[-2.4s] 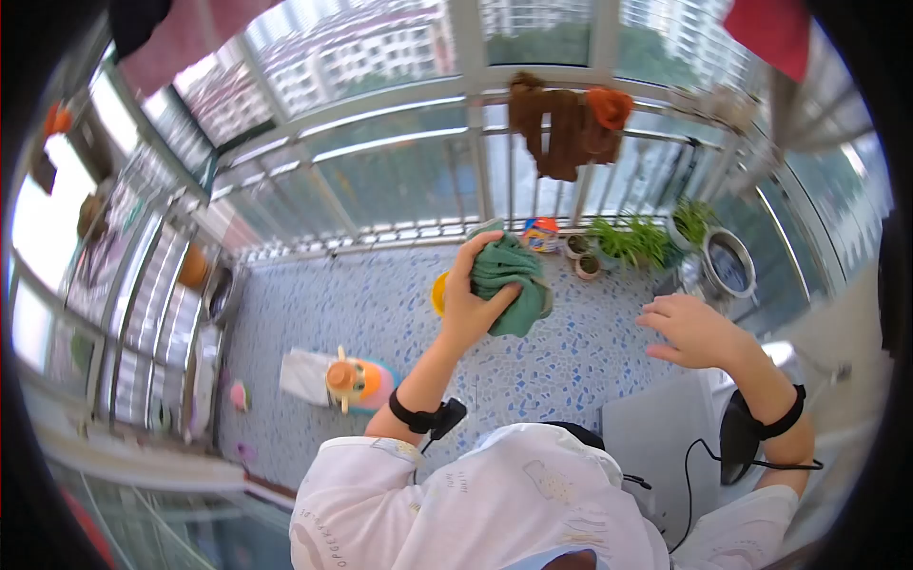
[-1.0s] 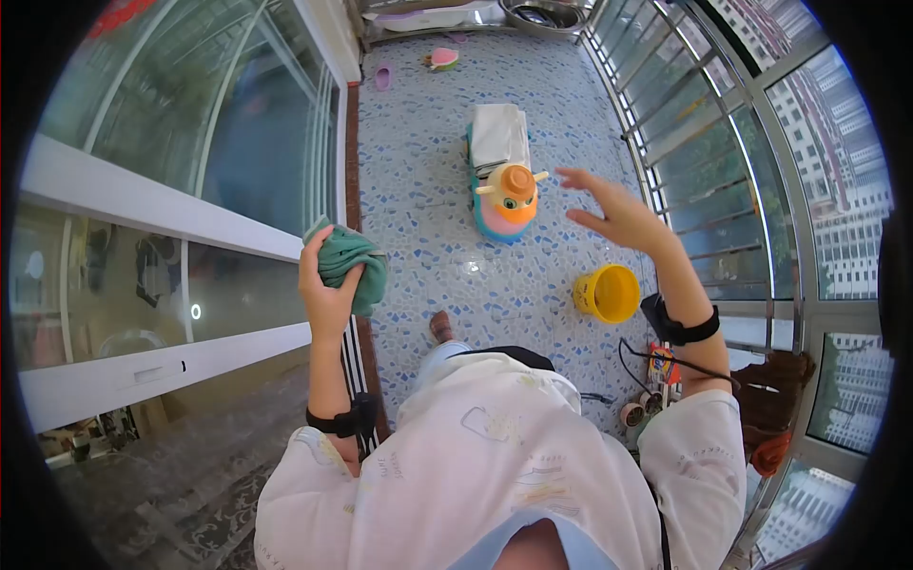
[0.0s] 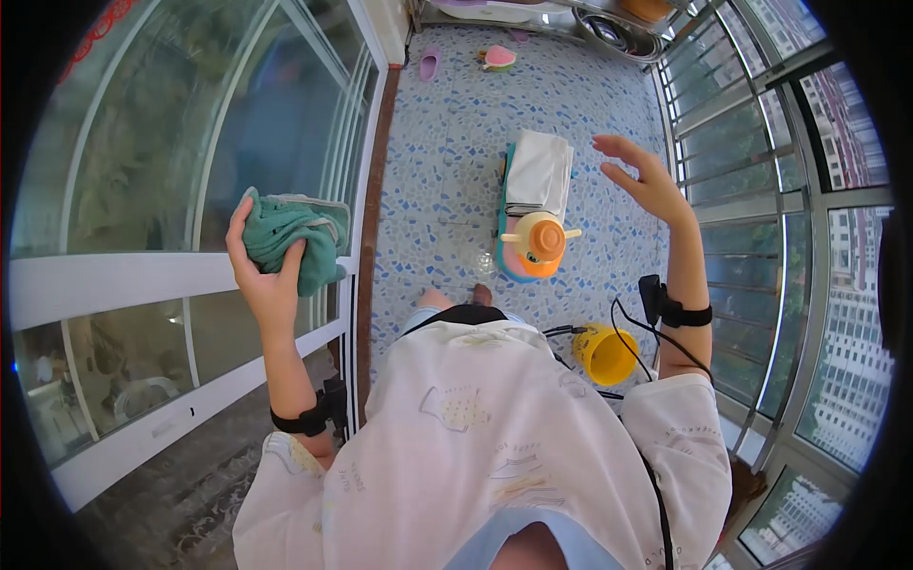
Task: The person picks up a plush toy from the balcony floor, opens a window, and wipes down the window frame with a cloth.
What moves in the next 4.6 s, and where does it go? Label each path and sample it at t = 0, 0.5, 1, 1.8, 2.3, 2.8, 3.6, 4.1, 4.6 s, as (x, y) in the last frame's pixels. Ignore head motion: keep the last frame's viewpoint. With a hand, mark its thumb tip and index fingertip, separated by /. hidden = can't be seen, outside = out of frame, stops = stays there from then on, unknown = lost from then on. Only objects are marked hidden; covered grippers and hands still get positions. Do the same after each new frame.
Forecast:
green cloth: (297, 238) (279, 134) (327, 31) outside outside outside (441, 37) (444, 20) outside
watermelon plush toy: (498, 57) (498, 57) (498, 57) (498, 57) (498, 57) (498, 57) (498, 57) (496, 43) outside
left hand: (295, 234)/(250, 196) (288, 134)/(259, 105) (334, 35)/(320, 6) outside outside outside (441, 39)/(439, 28) (448, 23)/(450, 13) outside
right hand: (603, 163)/(595, 136) (520, 35)/(513, 8) (557, 9)/outside outside outside (518, 35)/(531, 39) (510, 59)/(515, 52) (500, 48)/(500, 46) outside

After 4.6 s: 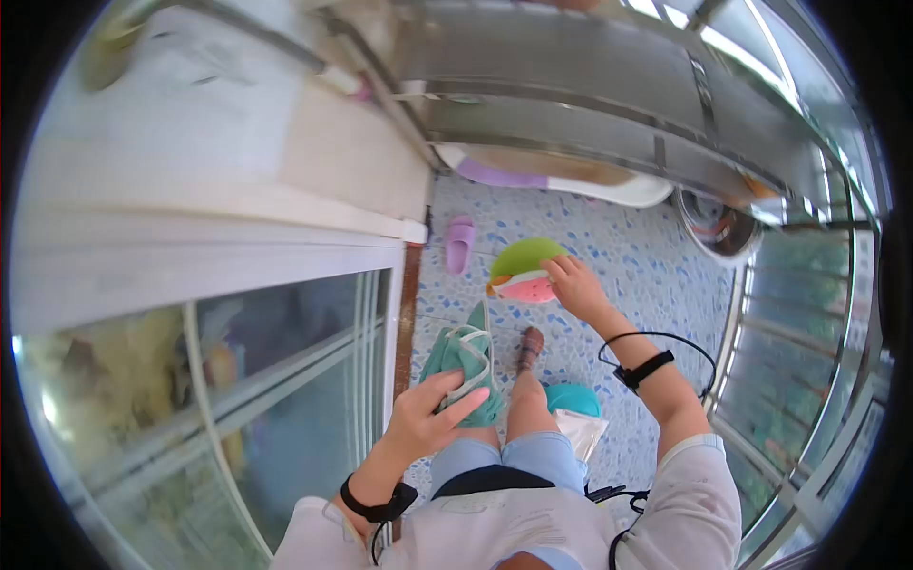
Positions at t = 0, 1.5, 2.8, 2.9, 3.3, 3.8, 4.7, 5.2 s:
green cloth: (464, 370) (239, 543) (234, 515) (233, 516) (239, 514) (235, 508) (228, 496) (202, 470)
watermelon plush toy: (528, 272) (210, 379) (187, 347) (188, 353) (196, 374) (207, 391) (216, 402) (200, 375)
white-framed sliding glass door: (214, 413) (214, 413) (185, 460) (184, 466) (177, 493) (171, 526) (150, 548) (133, 547)
left hand: (463, 409)/(486, 388) (254, 541)/(199, 529) (248, 513)/(195, 506) stops
right hand: (554, 283)/(544, 265) (161, 343)/(122, 284) (137, 325)/(120, 298) (138, 331)/(121, 306) (149, 362)/(129, 340) (164, 390)/(140, 380) (172, 409)/(143, 400) (169, 356)/(162, 363)

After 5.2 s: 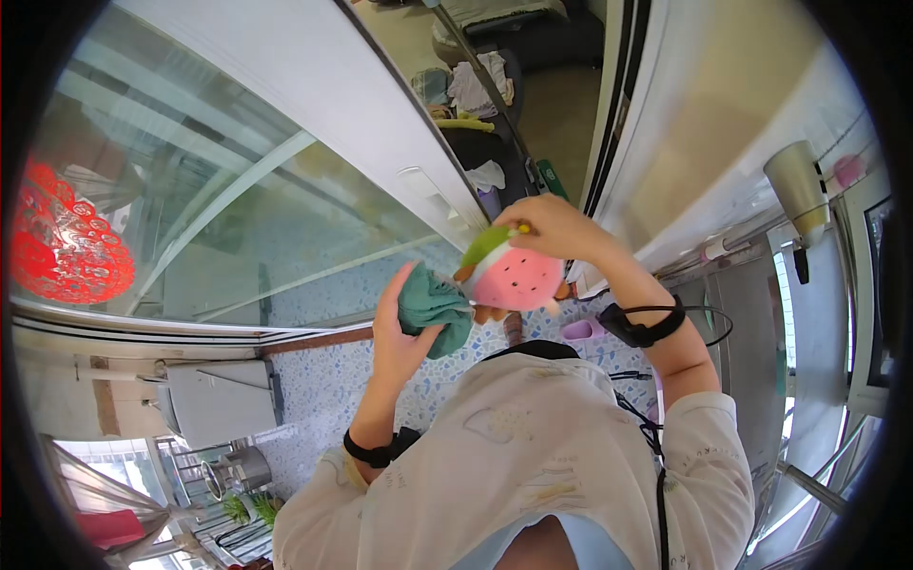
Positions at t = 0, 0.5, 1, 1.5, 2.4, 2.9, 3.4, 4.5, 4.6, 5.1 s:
green cloth: (435, 309) (430, 290) (400, 312) (390, 308) (382, 305) (383, 306) (401, 315) (410, 339) (400, 326) (375, 318)
watermelon plush toy: (512, 271) (522, 154) hidden hidden hidden hidden hidden hidden hidden hidden
white-framed sliding glass door: (221, 207) (221, 207) (221, 207) (221, 207) (221, 207) (221, 207) (221, 207) (236, 229) (238, 223) (260, 222)
left hand: (441, 315)/(407, 262) (436, 298)/(408, 244) (409, 319)/(376, 273) (398, 317)/(367, 272) (390, 314)/(357, 270) (394, 318)/(360, 274) (412, 326)/(381, 278) (419, 346)/(389, 297) (412, 337)/(381, 287) (385, 324)/(356, 277)
right hand: (517, 237)/(498, 219) (525, 115)/(530, 106) (436, 61)/(436, 69) (406, 58)/(405, 66) (388, 70)/(385, 78) (387, 83)/(384, 90) (431, 31)/(425, 32) (471, 211)/(456, 205) (472, 211)/(462, 206) (503, 198)/(493, 194)

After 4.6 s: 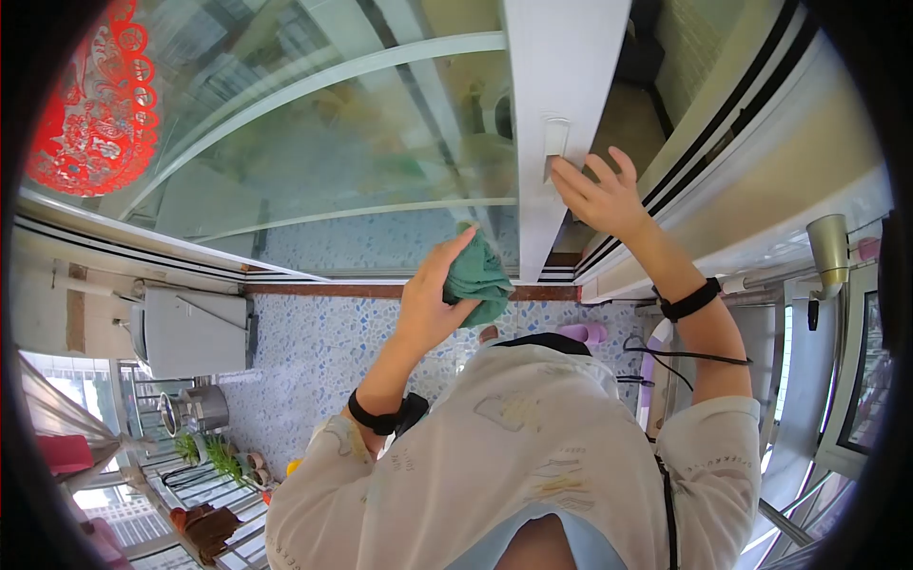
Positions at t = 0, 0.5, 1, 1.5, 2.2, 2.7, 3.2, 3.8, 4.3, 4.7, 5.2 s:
green cloth: (478, 278) (447, 264) (444, 265) (458, 270) (462, 272) (473, 273) (509, 270) (563, 247) (655, 247) hidden (759, 151)
white-framed sliding glass door: (307, 121) (339, 126) (367, 129) (394, 125) (400, 114) (400, 114) (409, 122) (397, 98) stops
left hand: (482, 293)/(472, 230) (451, 273)/(441, 213) (447, 273)/(439, 213) (459, 279)/(456, 218) (461, 282)/(465, 221) (469, 283)/(482, 222) (506, 284)/(523, 222) (558, 268)/(559, 200) (631, 258)/(654, 176) (604, 236)/(625, 164) (594, 229)/(613, 182)
right hand: (570, 182)/(563, 174) (600, 179)/(595, 172) (641, 183)/(639, 173) (673, 197)/(673, 178) (685, 221)/(682, 182) (648, 193)/(683, 171) (627, 190)/(670, 173) (593, 269)/(620, 191) (672, 232)/(703, 185) unknown

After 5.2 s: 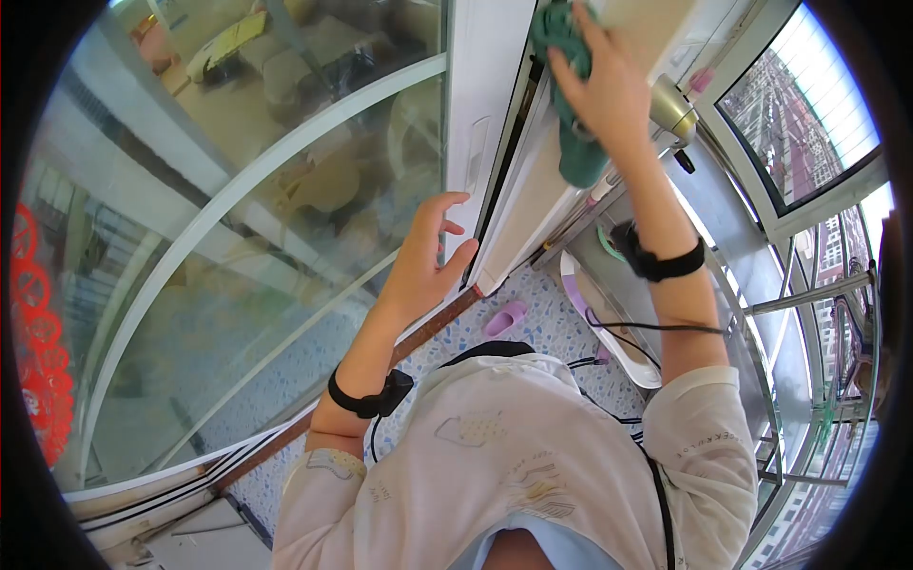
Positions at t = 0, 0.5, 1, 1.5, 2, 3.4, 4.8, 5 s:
green cloth: (571, 85) (523, 175) (553, 84) (518, 195) (531, 148) (513, 246) (497, 184) (503, 180)
white-framed sliding glass door: (242, 242) (242, 242) (242, 242) (242, 242) (242, 242) (242, 242) (240, 213) (241, 215)
left hand: (475, 243)/(465, 195) (476, 259)/(467, 217) (482, 278)/(477, 234) (416, 307)/(406, 270) (449, 300)/(444, 262) (427, 298)/(422, 245) (511, 220)/(485, 163) (517, 216)/(492, 159)
right hand: (560, 54)/(578, 7) (522, 173)/(525, 134) (547, 79)/(554, 30) (508, 178)/(496, 146) (522, 120)/(516, 83) (505, 233)/(500, 209) (496, 202)/(488, 165) (502, 199)/(493, 161)

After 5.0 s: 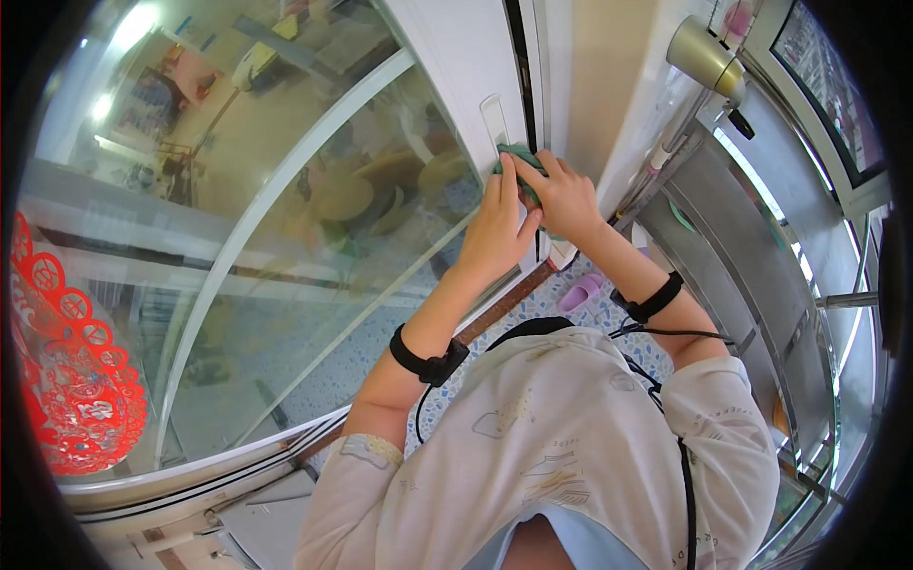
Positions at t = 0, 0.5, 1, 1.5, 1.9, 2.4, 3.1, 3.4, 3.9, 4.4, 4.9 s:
green cloth: (522, 171) (537, 165) (541, 160) (557, 201) (533, 231) (458, 337) (357, 453) (341, 485) (337, 515) (383, 538) outside
white-framed sliding glass door: (278, 235) (281, 226) (270, 223) (317, 266) stops
left hand: (539, 211)/(502, 152) (554, 200)/(517, 140) (557, 194)/(522, 133) (474, 275)/(432, 223) (388, 439)/(344, 432) (397, 510)/(355, 511) (373, 563)/(348, 567) outside outside outside outside
right hand: (526, 191)/(506, 153) (538, 180)/(521, 140) (542, 175)/(527, 137) (557, 199)/(540, 157) (536, 228)/(507, 199) (459, 337)/(423, 319) (353, 450)/(320, 442) (337, 480)/(310, 479) (336, 513)/(321, 521) (382, 537)/(377, 552) outside

